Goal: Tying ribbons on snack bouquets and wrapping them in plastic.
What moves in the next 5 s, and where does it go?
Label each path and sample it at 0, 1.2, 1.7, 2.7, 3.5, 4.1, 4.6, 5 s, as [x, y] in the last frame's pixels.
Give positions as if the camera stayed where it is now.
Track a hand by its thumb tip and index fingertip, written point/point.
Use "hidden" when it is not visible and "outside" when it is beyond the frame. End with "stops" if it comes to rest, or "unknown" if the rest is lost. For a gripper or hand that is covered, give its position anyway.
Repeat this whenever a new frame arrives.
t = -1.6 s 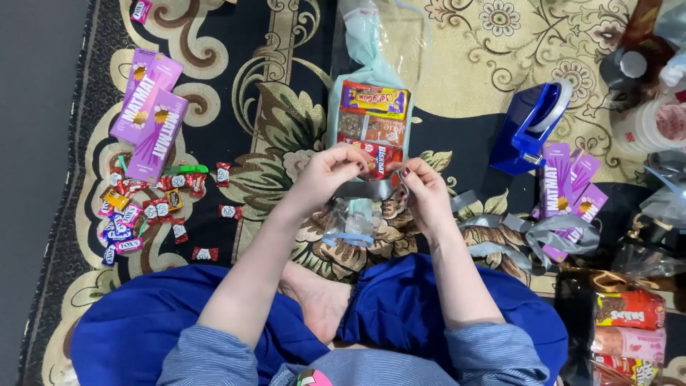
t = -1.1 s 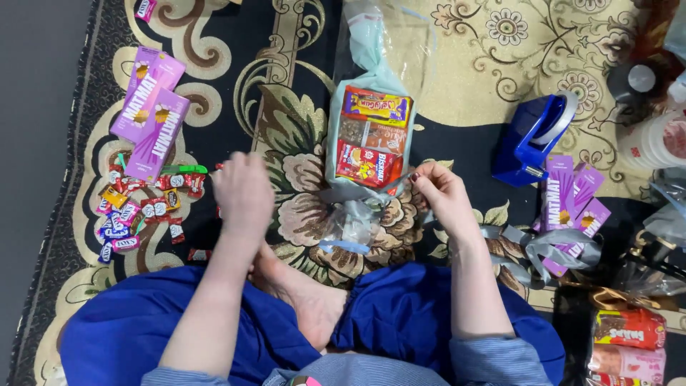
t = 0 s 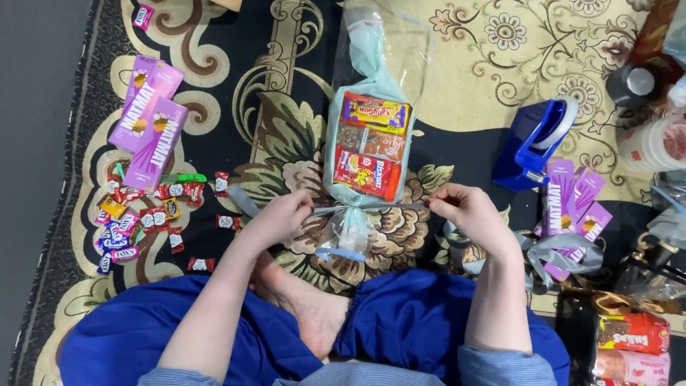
gray satin ribbon: [357, 208] [385, 188] [374, 186] [371, 190] [361, 190] [368, 199] [372, 199] [374, 204]
left hand: [308, 211]/[309, 213] [378, 194]/[384, 191] [371, 187]/[375, 195] [366, 190]/[367, 201] [357, 190]/[367, 181] [366, 198]/[373, 192] [349, 201]/[352, 200] [326, 201]/[326, 202]
right hand: [432, 206]/[433, 207] [392, 182]/[390, 178] [382, 190]/[379, 171] [379, 195]/[375, 189] [371, 202]/[366, 199] [372, 202]/[372, 200] [409, 197]/[407, 198] [430, 207]/[428, 209]

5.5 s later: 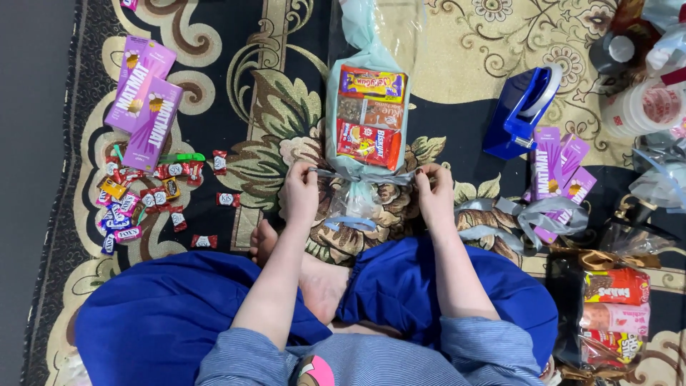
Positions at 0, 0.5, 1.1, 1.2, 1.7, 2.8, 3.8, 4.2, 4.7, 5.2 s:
snack bouquet in mint and clear wrap: [370, 113] [370, 109] [366, 127] [365, 133] [339, 131] [385, 110] [390, 108] [391, 118] stops
gray satin ribbon: [362, 177] [400, 57] stops
left hand: [312, 169]/[315, 169] [336, 134]/[333, 125] [362, 143]/[360, 134] [379, 197]/[385, 163] [295, 166]/[290, 156] [350, 177]/[353, 164] [362, 150]/[343, 142] [362, 157]/[346, 151] [365, 164]/[352, 153] [357, 160]/[346, 152]
right hand: [419, 171]/[421, 171] [416, 175]/[412, 157] [401, 176]/[392, 162] [429, 156]/[427, 139] [451, 142]/[455, 124] [414, 185]/[417, 173] [429, 162]/[424, 151] [420, 172]/[421, 157] [423, 167]/[423, 161] [425, 167]/[423, 160]

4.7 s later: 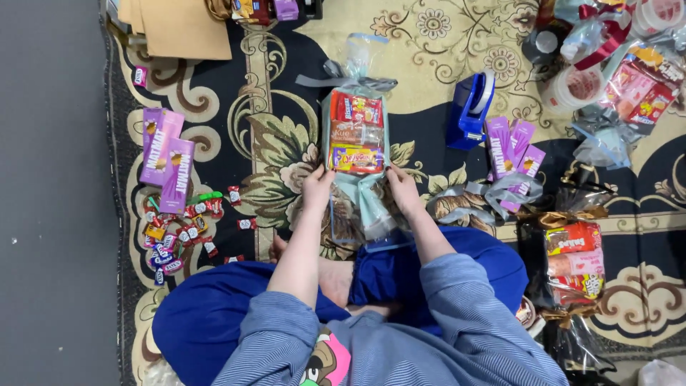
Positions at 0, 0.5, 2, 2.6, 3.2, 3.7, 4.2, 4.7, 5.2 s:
snack bouquet in mint and clear wrap: [356, 134] [355, 134] [342, 136] stops
gray satin ribbon: [491, 195] [491, 195] [374, 262] [350, 251] [365, 243] [368, 225] [359, 197] [387, 192] [362, 190]
left hand: [337, 173]/[326, 165] [332, 171]/[322, 165] [253, 263]/[251, 266] [353, 229]/[336, 217] [333, 250]/[333, 252] [321, 221]/[320, 222] [311, 201]/[314, 200] [302, 162]/[304, 160] [306, 162]/[309, 158]
right hand: [386, 168]/[387, 163] [386, 168]/[386, 162] [500, 259]/[505, 263] [384, 213]/[383, 211] [409, 237]/[412, 238] [406, 213]/[410, 213] [403, 174]/[408, 174] [324, 210]/[314, 203] [409, 172]/[412, 172]

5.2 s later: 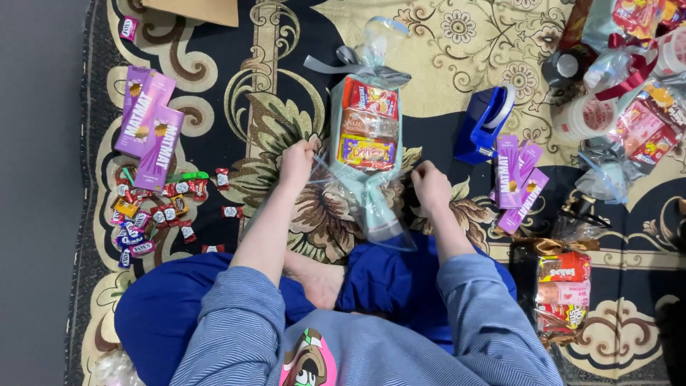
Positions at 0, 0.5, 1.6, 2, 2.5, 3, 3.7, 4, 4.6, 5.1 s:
snack bouquet in mint and clear wrap: [369, 125] [369, 125] [373, 107] [375, 115] [362, 130] [370, 152] [378, 154] [370, 148] [367, 139] [363, 131]
gray satin ribbon: [364, 188] [377, 167] [366, 125] [374, 126] [370, 134] [380, 148] [375, 158] [377, 154] [372, 137] [352, 153]
left hand: [311, 152]/[315, 148] [315, 128]/[322, 123] [355, 179]/[349, 174] [386, 195]/[349, 179] [322, 226]/[315, 179] [338, 210]/[314, 170] [341, 189]/[327, 174] [350, 197]/[325, 181] [358, 169]/[367, 168] [358, 170]/[349, 184]
right hand: [414, 175]/[418, 175] [434, 156]/[436, 143] [388, 130]/[388, 140] [390, 132]/[389, 143] [385, 145]/[385, 158] [397, 152]/[389, 157] [383, 166]/[378, 168] [384, 164]/[377, 167] [385, 143]/[379, 135] [398, 126]/[391, 114]

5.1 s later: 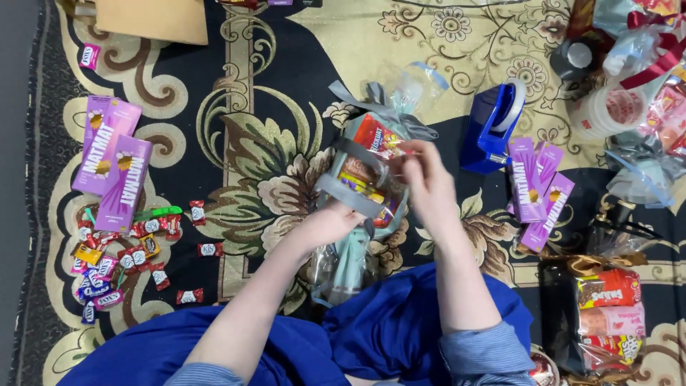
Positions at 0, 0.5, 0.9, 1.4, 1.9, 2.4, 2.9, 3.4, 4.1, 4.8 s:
snack bouquet in mint and clear wrap: [371, 169] [343, 143] [340, 148] stops
gray satin ribbon: [359, 193] [353, 190] [352, 190] [348, 202] [345, 195] [344, 189] [360, 188] [362, 193] stops
left hand: [367, 210]/[358, 225] [360, 196]/[365, 199] [353, 184]/[358, 199] [358, 188]/[366, 191] [358, 190]/[366, 190] [361, 191]/[370, 192] [322, 198]/[326, 193] [302, 203]/[296, 213] [330, 197]/[338, 197] [329, 207]/[334, 206]
right hand: [411, 162]/[401, 148] [392, 181]/[366, 151] [379, 211]/[373, 209] [359, 215]/[363, 182] [376, 200]/[361, 170] [369, 195]/[361, 184] [427, 185]/[423, 183] [451, 186]/[450, 186] [393, 200]/[391, 192] [396, 195]/[389, 193]

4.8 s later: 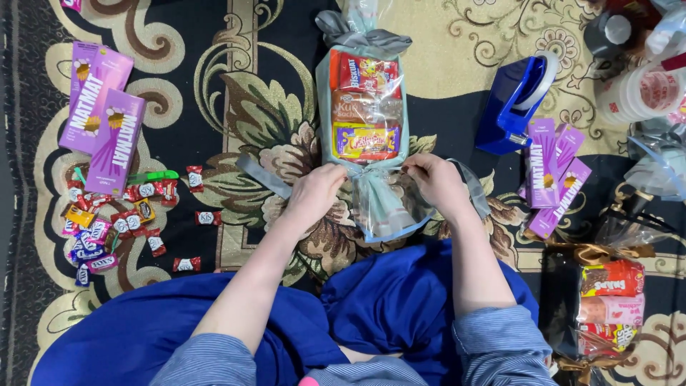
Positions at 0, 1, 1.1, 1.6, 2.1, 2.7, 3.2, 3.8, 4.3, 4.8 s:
left hand: [341, 180]/[345, 179] [349, 165]/[360, 164] [355, 163]/[368, 156] [376, 173]/[379, 175] [360, 167]/[371, 158] [378, 174]/[379, 166] [369, 165]/[372, 156] [371, 172]/[377, 158] [371, 172]/[379, 166] [371, 170]/[373, 168]
right hand: [412, 171]/[404, 168] [404, 153]/[399, 155] [397, 165]/[391, 168] [376, 163]/[369, 153] [381, 172]/[382, 162] [376, 174]/[379, 171] [383, 174]/[384, 164] [366, 184]/[378, 171] [377, 173]/[377, 168] [390, 172]/[386, 167]

